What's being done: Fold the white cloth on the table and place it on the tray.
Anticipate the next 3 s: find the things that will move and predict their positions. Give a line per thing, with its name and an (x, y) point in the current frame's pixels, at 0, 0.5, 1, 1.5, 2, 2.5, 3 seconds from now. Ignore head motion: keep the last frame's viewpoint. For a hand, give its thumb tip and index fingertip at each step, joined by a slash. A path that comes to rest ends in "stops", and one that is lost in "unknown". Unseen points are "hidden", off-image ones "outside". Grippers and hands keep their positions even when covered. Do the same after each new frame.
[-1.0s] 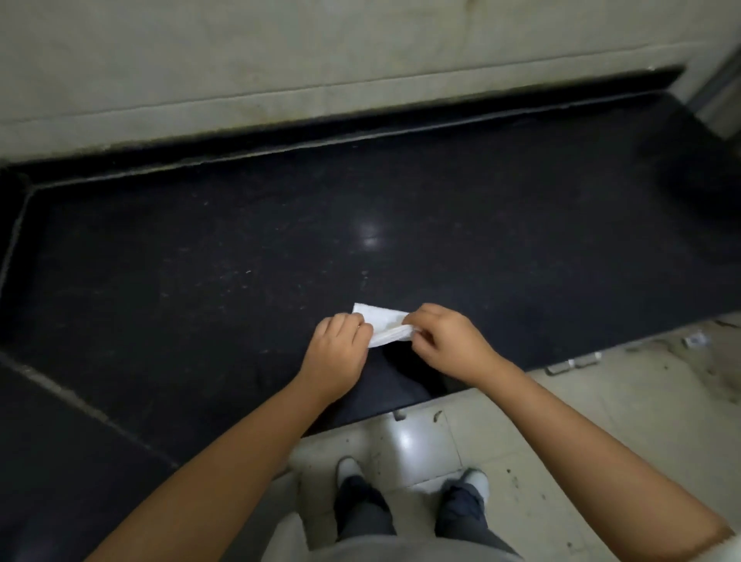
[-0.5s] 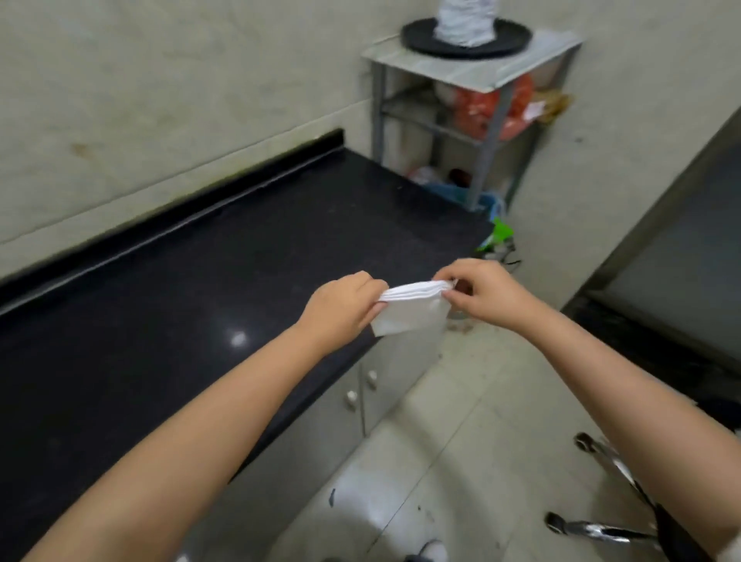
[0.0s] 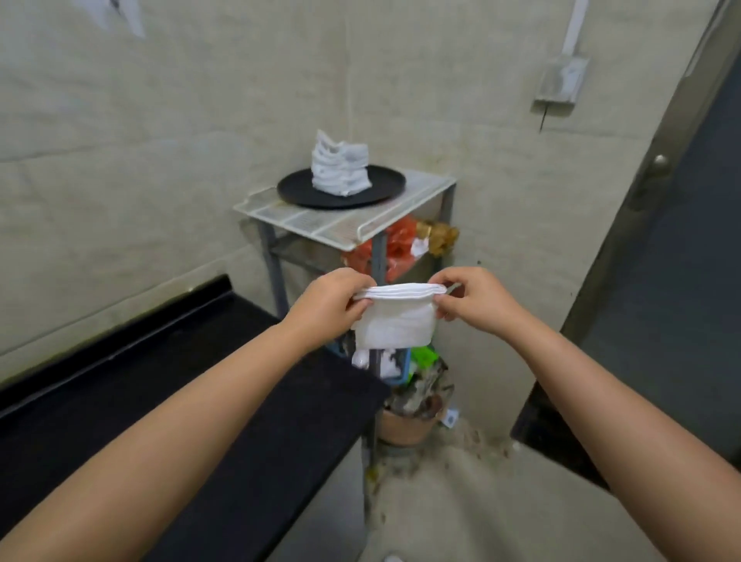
folded white cloth: (397, 315) (385, 162) (345, 134) (347, 144) (332, 150) stops
left hand: (368, 293)/(374, 284) (361, 147)/(367, 145) (337, 136)/(334, 131) (350, 142)/(342, 140) (331, 150)/(335, 160) (330, 158)/(335, 167) (309, 170)/(301, 182)
right hand: (440, 298)/(424, 297) (409, 143)/(400, 139) (364, 135)/(355, 135) (365, 154)/(358, 154) (348, 144)/(333, 161) (346, 155)/(339, 161) (353, 147)/(343, 154)

